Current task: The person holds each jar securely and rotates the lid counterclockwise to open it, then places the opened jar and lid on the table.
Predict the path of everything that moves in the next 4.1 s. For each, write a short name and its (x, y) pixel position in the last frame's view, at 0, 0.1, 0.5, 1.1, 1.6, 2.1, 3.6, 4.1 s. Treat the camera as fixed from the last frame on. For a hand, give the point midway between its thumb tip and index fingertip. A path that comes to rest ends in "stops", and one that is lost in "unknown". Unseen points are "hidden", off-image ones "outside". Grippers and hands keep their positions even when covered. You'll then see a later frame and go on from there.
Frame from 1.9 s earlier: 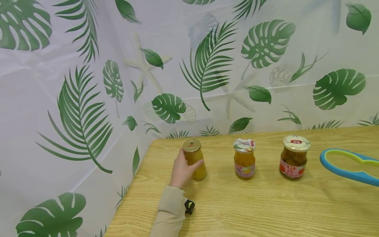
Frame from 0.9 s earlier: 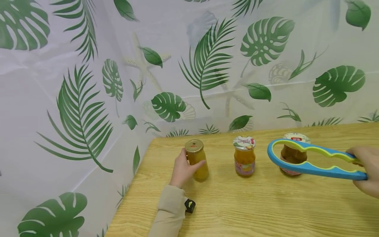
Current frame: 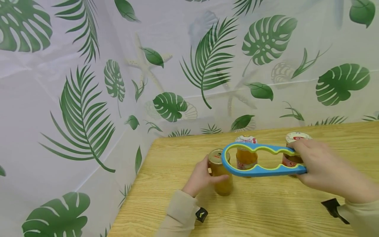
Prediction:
slim glass jar of yellow fruit: (221, 175) (226, 179) (241, 186) (250, 195) (250, 195) (249, 194) (249, 197) (252, 206)
small gold metal lid: (219, 156) (224, 158) (239, 166) (249, 172) (248, 171) (248, 171) (247, 173) (251, 179)
blue and green jar opener: (265, 160) (262, 161) (254, 169) (251, 173) (248, 173) (248, 172) (247, 173) (250, 181)
left hand: (227, 162) (232, 164) (248, 170) (256, 177) (256, 176) (256, 175) (259, 180) (262, 187)
right hand: (286, 158) (285, 158) (282, 161) (278, 165) (274, 164) (274, 165) (278, 170) (282, 172)

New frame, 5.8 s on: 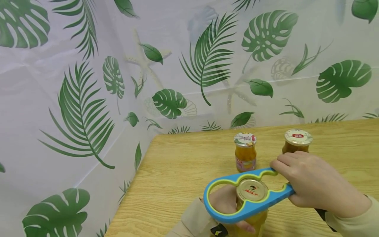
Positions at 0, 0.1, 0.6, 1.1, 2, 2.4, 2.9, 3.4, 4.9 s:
slim glass jar of yellow fruit: (251, 216) (251, 216) (238, 205) (216, 183) (191, 167) (189, 165) (188, 165) (190, 161) (190, 161)
small gold metal lid: (252, 190) (252, 189) (257, 180) (257, 175) (256, 174) (255, 174) (249, 176) (227, 174) (201, 193)
blue and green jar opener: (250, 194) (250, 193) (255, 184) (255, 178) (255, 176) (253, 177) (248, 178) (226, 176) (202, 188)
left hand: (260, 201) (261, 201) (251, 190) (227, 175) (202, 157) (199, 156) (199, 156) (197, 154) (182, 151)
right hand: (280, 173) (280, 172) (285, 167) (286, 167) (286, 167) (284, 167) (276, 168) (253, 173) (230, 191)

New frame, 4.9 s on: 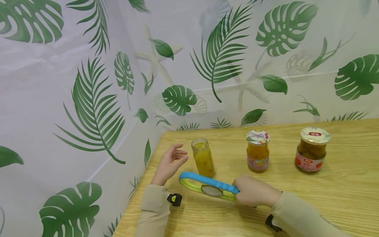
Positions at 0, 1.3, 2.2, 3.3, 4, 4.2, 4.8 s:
small gold metal lid: (211, 191) (212, 191) (213, 196) (224, 189) stops
blue and green jar opener: (213, 186) (216, 191) (217, 196) (216, 198) (218, 199) (217, 194) (221, 186)
left hand: (192, 148) (199, 153) unknown
right hand: (242, 190) (236, 191) (231, 193) (232, 194) (232, 195) (236, 193) (244, 188)

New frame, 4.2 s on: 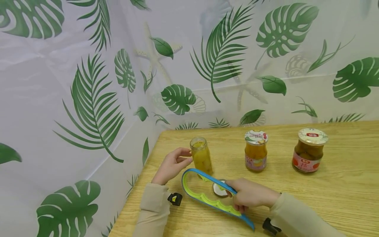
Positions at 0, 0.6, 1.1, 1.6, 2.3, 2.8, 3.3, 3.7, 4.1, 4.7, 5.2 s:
blue and green jar opener: (215, 194) (219, 186) (242, 182) (279, 179) (284, 159) (287, 142) (289, 142) (288, 144) (288, 145) (285, 146) (282, 148)
jar with purple label and patterned lid: (256, 152) (256, 152) (256, 152) (256, 152) (256, 152) (256, 152) (256, 152) (256, 152) (255, 155) (258, 160) (260, 167)
left hand: (197, 152) (198, 151) (197, 151) (205, 152) (234, 153) (249, 145) (257, 141) (257, 141) (257, 144) (260, 150) (266, 156)
right hand: (234, 193) (242, 187) (262, 186) (294, 183) (298, 165) (299, 155) (301, 156) (301, 158) (302, 159) (299, 160) (297, 158)

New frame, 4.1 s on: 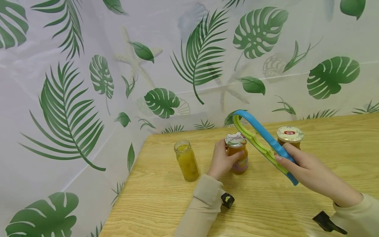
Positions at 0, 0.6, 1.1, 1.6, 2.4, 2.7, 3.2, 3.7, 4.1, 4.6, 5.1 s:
blue and green jar opener: (266, 144) (263, 144) (261, 146) (258, 154) (257, 165) (257, 166) (262, 169) (261, 171) stops
jar with purple label and patterned lid: (237, 154) (240, 159) (243, 166) (243, 174) (238, 181) (238, 182) (239, 185) stops
left hand: (239, 143) (242, 149) (248, 155) (248, 161) (244, 168) (244, 168) (243, 171) (242, 172) (242, 172) stops
right hand: (279, 156) (276, 157) (275, 155) (273, 157) (271, 164) (271, 165) (276, 167) (275, 168) (275, 171) (279, 169) (279, 169)

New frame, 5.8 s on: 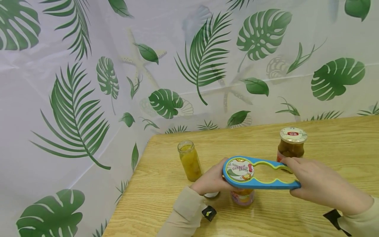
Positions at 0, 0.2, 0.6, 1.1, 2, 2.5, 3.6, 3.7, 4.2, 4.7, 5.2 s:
left hand: (242, 171) (242, 171) (242, 171) (242, 171) (245, 171) (249, 176) (247, 176) stops
right hand: (281, 169) (282, 173) (282, 175) (281, 169) (282, 174) (283, 177) stops

